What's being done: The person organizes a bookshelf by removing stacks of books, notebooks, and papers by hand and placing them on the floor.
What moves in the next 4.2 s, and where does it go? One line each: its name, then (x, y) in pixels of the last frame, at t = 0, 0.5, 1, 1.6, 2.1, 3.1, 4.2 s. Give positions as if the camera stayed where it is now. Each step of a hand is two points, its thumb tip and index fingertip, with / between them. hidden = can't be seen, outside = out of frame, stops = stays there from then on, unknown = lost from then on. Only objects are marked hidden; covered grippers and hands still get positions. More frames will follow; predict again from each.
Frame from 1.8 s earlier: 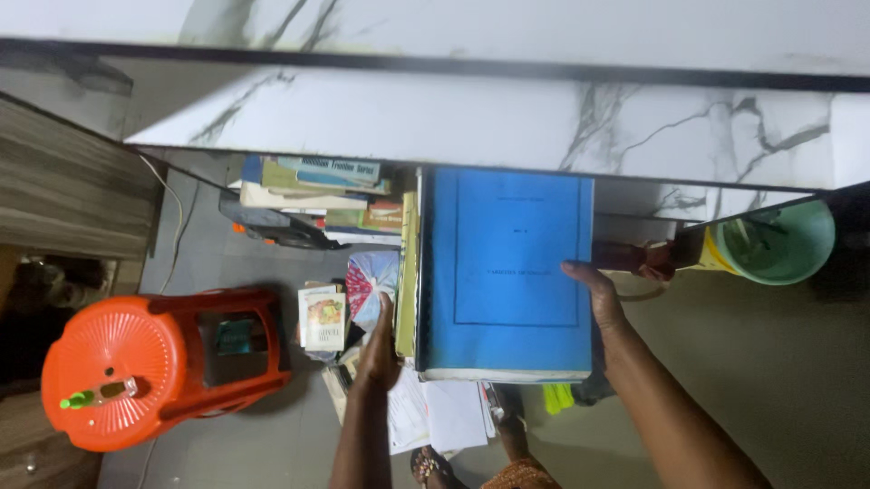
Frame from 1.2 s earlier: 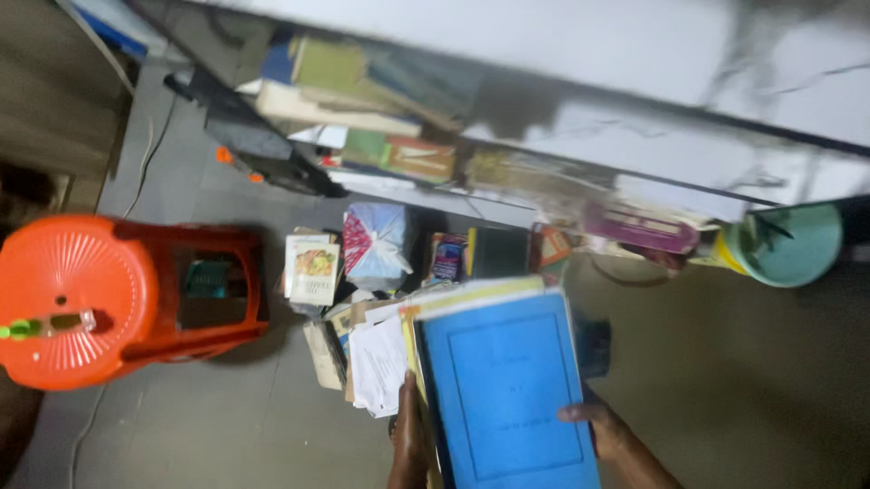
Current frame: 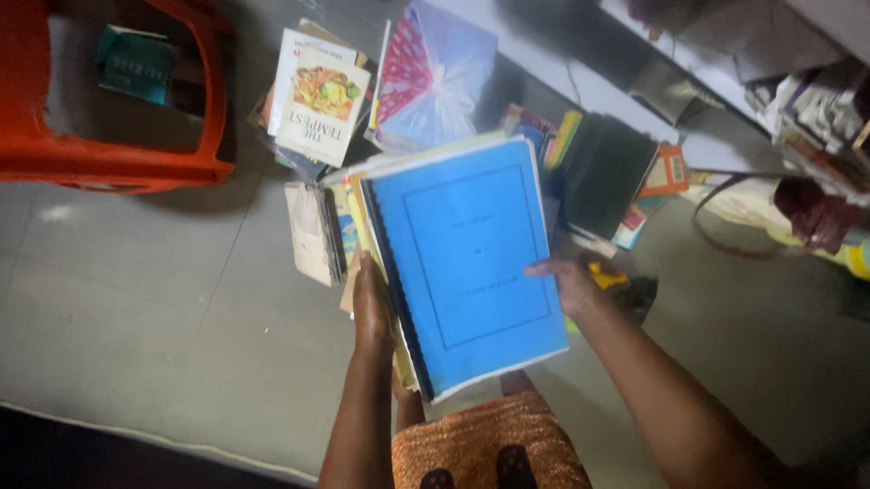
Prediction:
stack with blue spiral-bound notebook on top: (462, 264) (435, 54) (389, 24) (404, 66) stops
stack of paperbacks with pale teal cover on top: hidden hidden hidden hidden hidden outside (555, 181)
left hand: (362, 256)/(381, 244) (377, 156)/(391, 153) (436, 182)/(411, 166) (734, 139)/(682, 95) unknown
right hand: (533, 271)/(511, 255) (490, 53)/outside (479, 50)/outside outside outside (762, 430)/(676, 328) unknown

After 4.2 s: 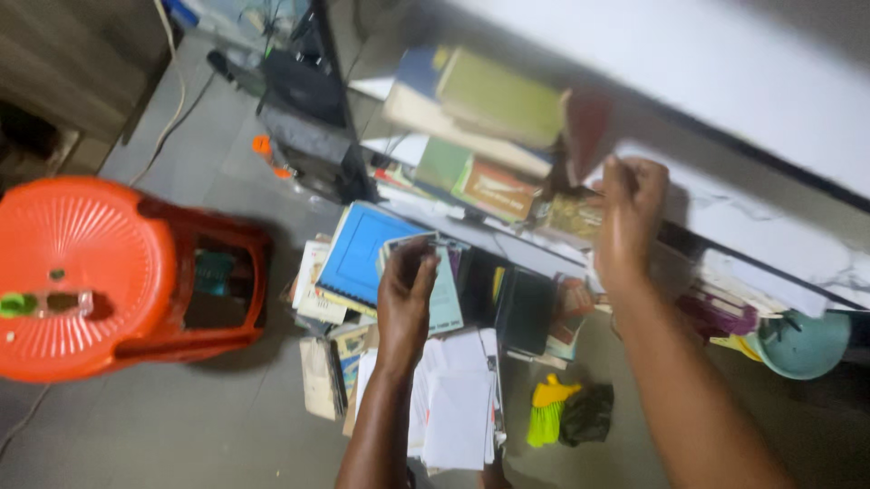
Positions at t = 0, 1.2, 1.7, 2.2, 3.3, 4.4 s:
stack of books with red and lime-green covers: (487, 109) (493, 88) (490, 113) (492, 109) (483, 176) (458, 389)
left hand: (433, 262)/(427, 244) (458, 108)/(458, 118) (456, 88)/(390, 86) (459, 76)/(408, 87) (396, 215)/(362, 205) (438, 413)/(416, 397)
right hand: (607, 163)/(614, 165) (566, 132)/(567, 82) (628, 136)/(619, 132) (631, 116)/(602, 134) (552, 201)/(545, 185) (490, 387)/(481, 360)

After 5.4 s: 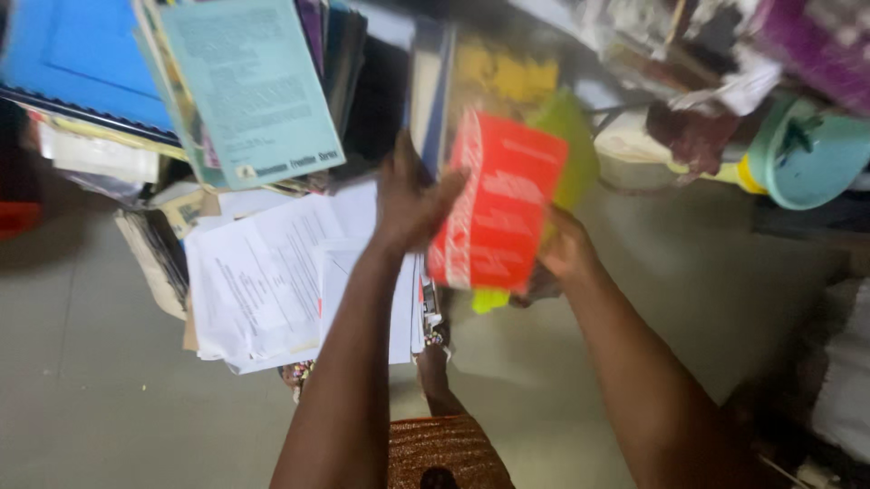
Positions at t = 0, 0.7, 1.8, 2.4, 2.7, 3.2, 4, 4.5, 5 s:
stack of books with red and lime-green covers: (500, 183) (448, 166) (590, 156) stops
stack of white envelopes and papers on a purple book: (816, 48) (816, 48) (816, 48) (816, 52) (828, 43) outside outside outside outside
left hand: (467, 179)/(397, 129) (435, 285)/(403, 244) (742, 450)/(695, 353) (816, 428)/(793, 378) (783, 392)/(773, 353) (820, 374)/(805, 334) outside outside outside
right hand: (551, 207)/(521, 192) (526, 176)/(528, 178) outside outside outside outside outside outside outside

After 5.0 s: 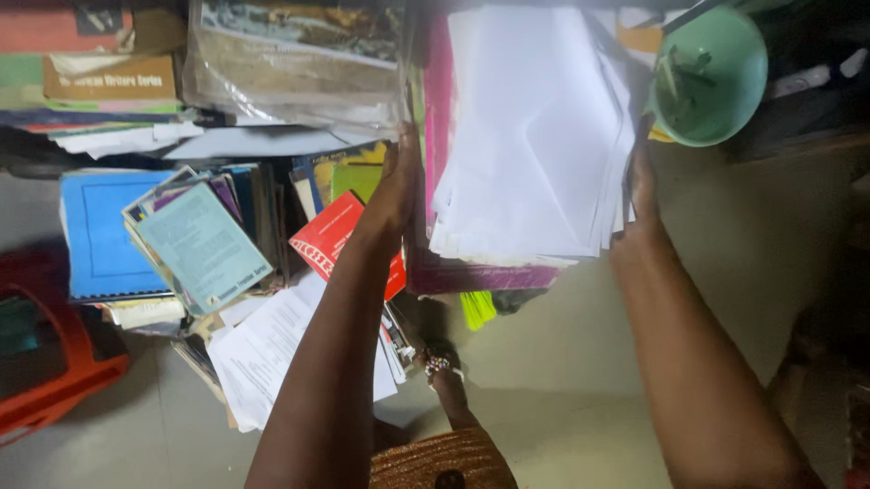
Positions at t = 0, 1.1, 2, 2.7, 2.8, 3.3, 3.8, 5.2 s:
stack of white envelopes and papers on a purple book: (523, 147) (396, 317) (320, 321) (302, 328) (306, 324) (303, 361) stops
stack of documents with yellow sheet in clear plastic sleeve: (296, 65) (296, 65) (296, 65) (296, 65) (296, 65) (296, 65) (296, 65) (398, 180)
left hand: (402, 128)/(399, 140) (338, 362)/(339, 351) (304, 364)/(311, 376) (305, 364)/(302, 366) (308, 363)/(305, 376) (247, 417)/(255, 405) (235, 343)/(226, 322) (294, 188)/(288, 176)
right hand: (637, 125)/(591, 122) (470, 291)/(458, 297) (365, 261)/(373, 245) (315, 292)/(308, 273) (315, 290)/(306, 271) (333, 287)/(335, 251) (387, 161)/(372, 174) (503, 190)/(472, 183)

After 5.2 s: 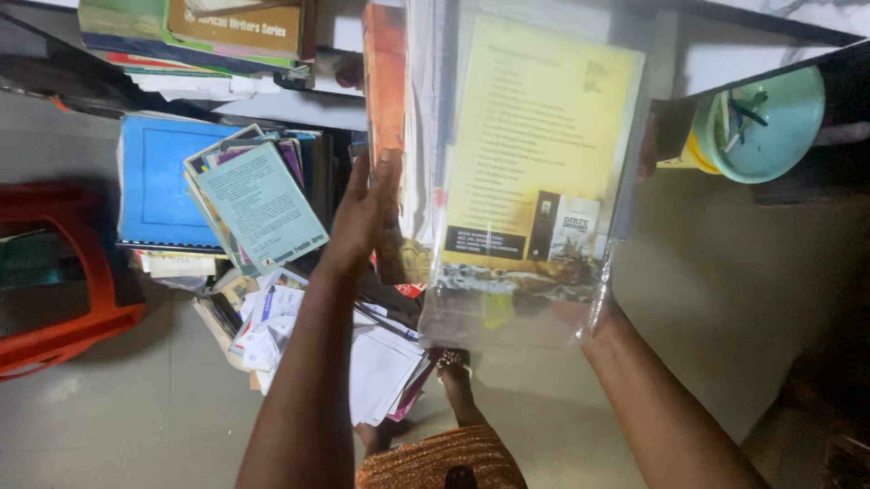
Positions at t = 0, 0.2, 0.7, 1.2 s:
stack of documents with yellow sheet in clear plastic sleeve: (517, 170) (512, 179) (505, 251) (453, 241)
left hand: (378, 161)/(363, 150) (387, 170)/(381, 161) (405, 267)/(395, 265) (383, 277)/(408, 275)
right hand: (591, 199)/(547, 189) (635, 132)/(576, 124) (583, 240)/(569, 219) (518, 201)/(508, 192)

